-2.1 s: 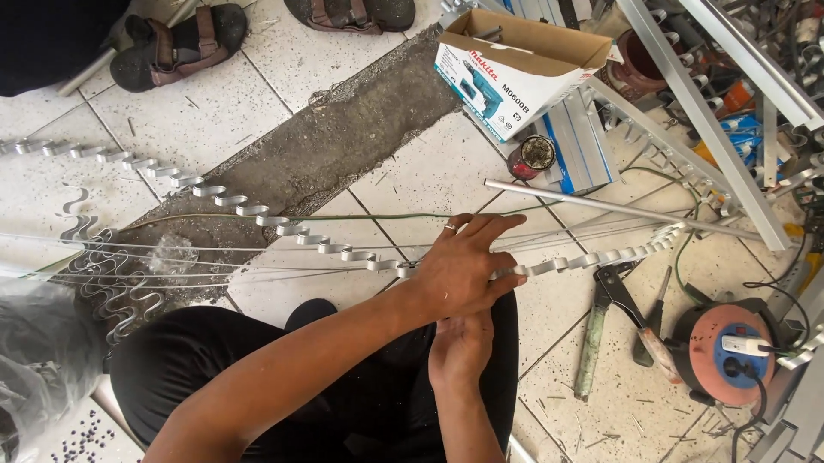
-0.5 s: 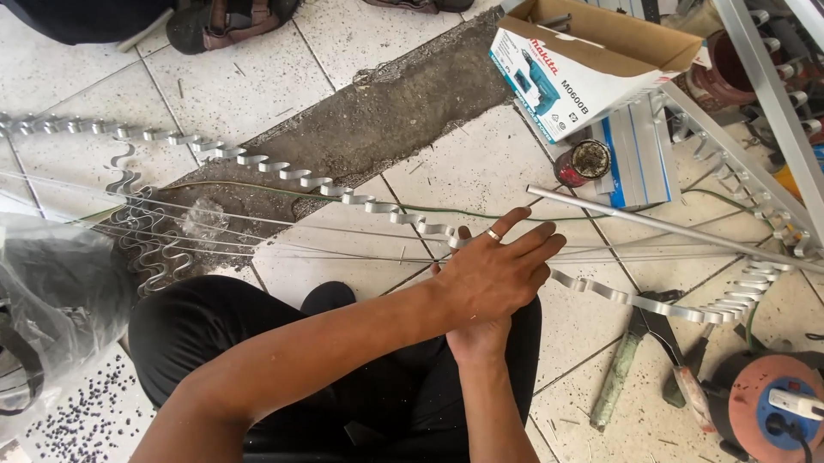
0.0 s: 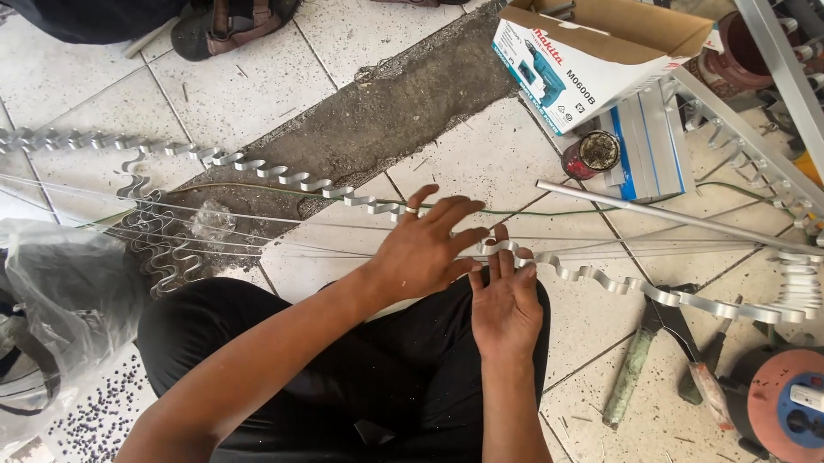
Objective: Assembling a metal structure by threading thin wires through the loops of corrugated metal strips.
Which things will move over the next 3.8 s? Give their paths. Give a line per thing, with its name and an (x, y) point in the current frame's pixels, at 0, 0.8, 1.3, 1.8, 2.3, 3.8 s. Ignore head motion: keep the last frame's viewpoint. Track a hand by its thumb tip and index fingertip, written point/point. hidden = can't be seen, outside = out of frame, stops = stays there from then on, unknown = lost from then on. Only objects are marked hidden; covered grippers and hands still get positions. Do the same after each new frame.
long corrugated metal strip: (399, 211) (410, 228) (425, 246) (377, 237) (360, 241) (457, 287)
left hand: (478, 264)/(482, 233) (532, 262)/(514, 256) (450, 261)/(449, 213) (464, 262)/(455, 248) (453, 256)/(441, 249) (452, 309)/(446, 290)
right hand: (537, 263)/(523, 250) (514, 279)/(507, 271) (510, 265)/(494, 261) (504, 260)/(488, 258) (504, 253)/(488, 240) (516, 333)/(494, 284)

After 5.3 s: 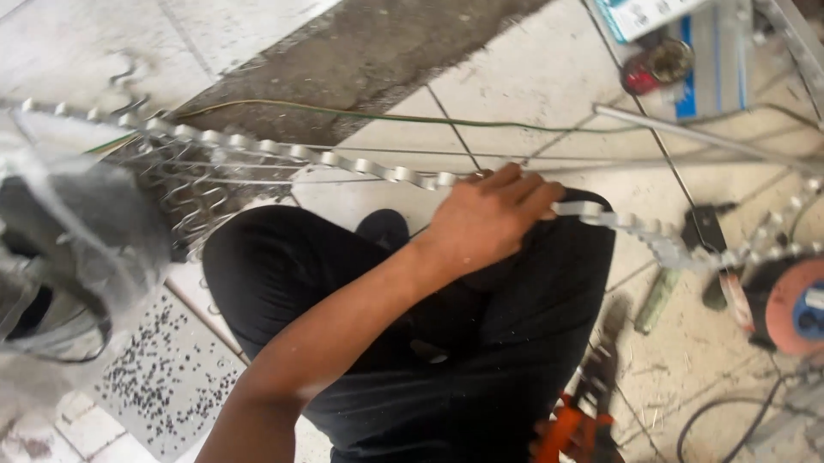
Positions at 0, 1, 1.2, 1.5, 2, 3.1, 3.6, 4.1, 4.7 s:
long corrugated metal strip: (418, 177) (448, 191) (448, 191) (443, 194) (439, 198) (427, 193) (320, 171) (302, 163) (288, 163)
orange-handled tin snips: (586, 399) (511, 326) (513, 322) (514, 313) (509, 300) (499, 289) (653, 365) (623, 393) (618, 397)
left hand: (548, 207)/(552, 187) (531, 213)/(546, 204) (532, 213)/(546, 207) (528, 215)/(545, 208) (524, 216)/(538, 208) (508, 207)/(519, 197) (528, 205)/(534, 194) (543, 213)/(540, 210) (546, 227)/(550, 174)
right hand: (583, 409)/(549, 396) (474, 403)/(480, 341) (475, 399)/(482, 338) (476, 391)/(481, 330) (469, 368)/(482, 300) (466, 347)/(470, 300) (578, 407)/(628, 366) (608, 371)/(640, 363) (614, 200)/(594, 211)

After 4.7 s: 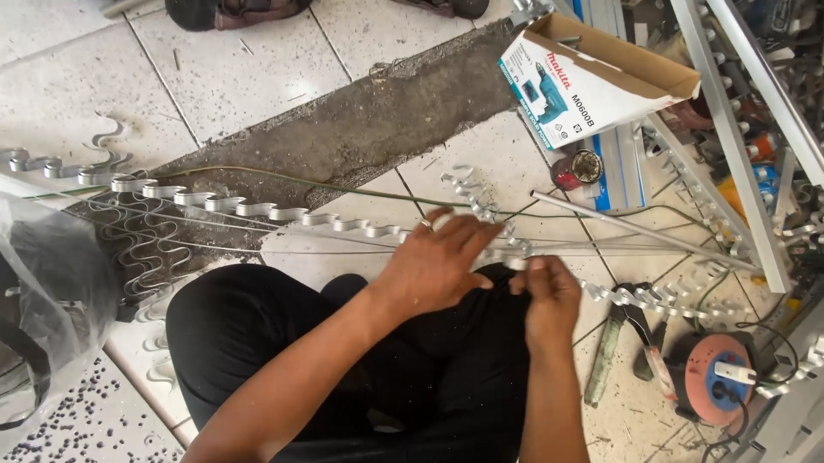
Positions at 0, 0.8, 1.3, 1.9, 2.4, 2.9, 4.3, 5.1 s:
long corrugated metal strip: (264, 211) (267, 217) (260, 218) (297, 223) (298, 228) (322, 218) (331, 231) (343, 237)
orange-handled tin snips: (557, 438) (546, 424) (546, 424) (546, 424) (546, 424) hidden hidden hidden
left hand: (490, 276)/(492, 231) (503, 279)/(496, 264) (489, 280)/(496, 203) (489, 253)/(477, 244) (482, 256)/(475, 243) (464, 254)/(455, 213) (451, 253)/(438, 211) (452, 246)/(442, 233)
right hand: (541, 259)/(527, 268) (495, 277)/(486, 293) (504, 254)/(495, 247) (527, 260)/(517, 238) (469, 255)/(462, 264) (501, 235)/(505, 238) (519, 236)/(510, 236) (438, 241)/(418, 264)

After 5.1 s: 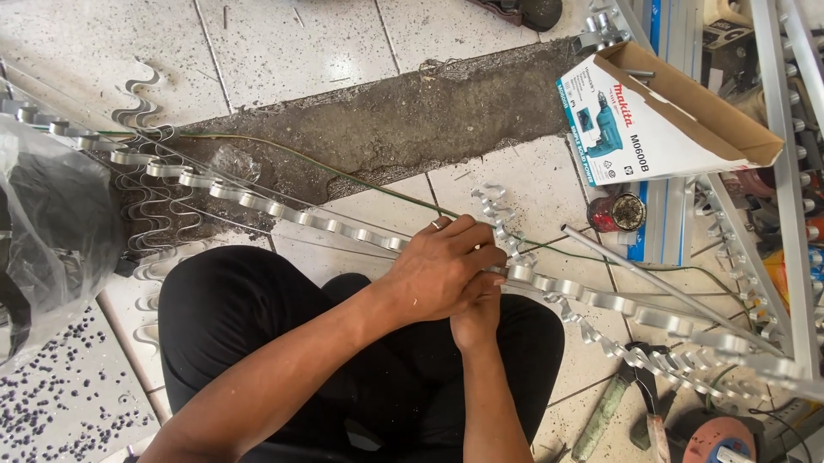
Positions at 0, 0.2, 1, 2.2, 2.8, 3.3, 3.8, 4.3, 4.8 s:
long corrugated metal strip: (386, 240) (388, 248) (379, 239) (358, 228) (382, 234) (378, 243) (375, 234) (382, 231) (355, 229)
left hand: (504, 278)/(495, 262) (509, 288)/(496, 268) (481, 267)/(473, 253) (479, 270)/(480, 216) (493, 268)/(488, 252) (490, 275)/(494, 229) (469, 267)/(462, 257) (495, 259)/(489, 248) (464, 266)/(463, 221)
right hand: (480, 265)/(453, 283) (477, 265)/(456, 271) (525, 269)/(508, 256) (508, 271)/(504, 266) (493, 280)/(511, 245) (476, 269)/(475, 276) (507, 267)/(502, 257) (461, 273)/(470, 265) (494, 269)/(487, 272)

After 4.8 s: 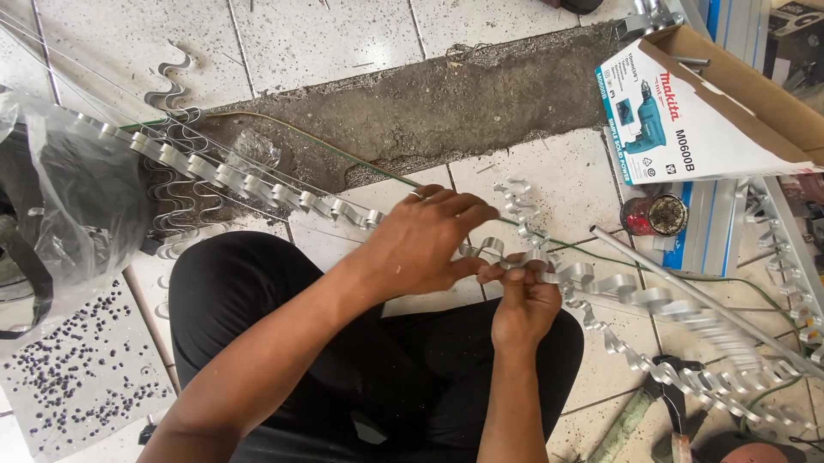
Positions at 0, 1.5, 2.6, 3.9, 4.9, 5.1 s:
long corrugated metal strip: (373, 220) (381, 229) (477, 243) (403, 225) stops
orange-handled tin snips: hidden hidden outside (515, 412) (490, 318) (488, 309)
left hand: (485, 266)/(487, 218) (505, 276)/(517, 219) (479, 256)/(477, 238) (498, 241)/(495, 233) (483, 245)/(498, 237) (482, 245)/(499, 233)
right hand: (517, 269)/(509, 272) (490, 268)/(489, 266) (521, 258)/(523, 246) outside/(501, 421) (456, 353)/(475, 326) (453, 342)/(476, 315)

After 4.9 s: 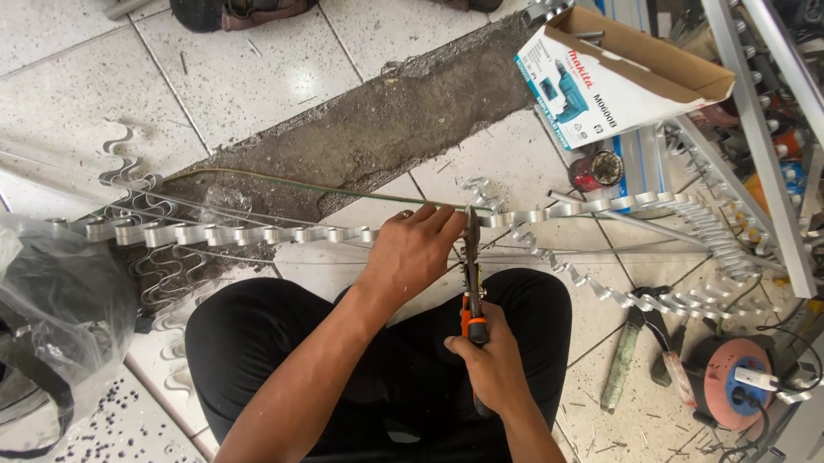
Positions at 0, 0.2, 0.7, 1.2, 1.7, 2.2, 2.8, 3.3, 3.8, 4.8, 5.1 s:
long corrugated metal strip: (367, 235) (367, 233) (359, 231) (363, 234) (242, 243) (328, 222) (333, 230) (408, 184) (415, 182) (387, 211) (373, 211)
cut length of corrugated metal strip: (599, 289) (599, 289) (599, 289) (599, 289) (599, 289) (599, 289) (599, 289) (577, 217) (595, 199) (633, 208) (633, 208)
cut length of corrugated metal strip: hidden hidden hidden hidden (617, 216) (617, 216) (617, 216) (617, 216) (617, 216) (639, 204) (817, 127)
orange-handled tin snips: (472, 298) (468, 291) (461, 280) (459, 270) (473, 300) (595, 441) (561, 437) stops
left hand: (445, 234)/(455, 222) (445, 233)/(456, 219) (444, 231)/(452, 219) (444, 231)/(450, 216) (452, 217)/(458, 205) (477, 220)/(471, 209) (448, 218)/(442, 207) (416, 189)/(408, 186) (421, 188)/(412, 184) (457, 204)/(449, 197) (456, 207)/(450, 200)
right hand: (452, 339)/(463, 311) (447, 331)/(461, 300) (448, 323)/(454, 301) (443, 311)/(452, 300) (458, 341)/(466, 322) (571, 453)/outside (583, 351)/(634, 328) (601, 239)/(604, 227) (615, 209)/(643, 176) (671, 230)/(673, 221) (810, 251)/outside

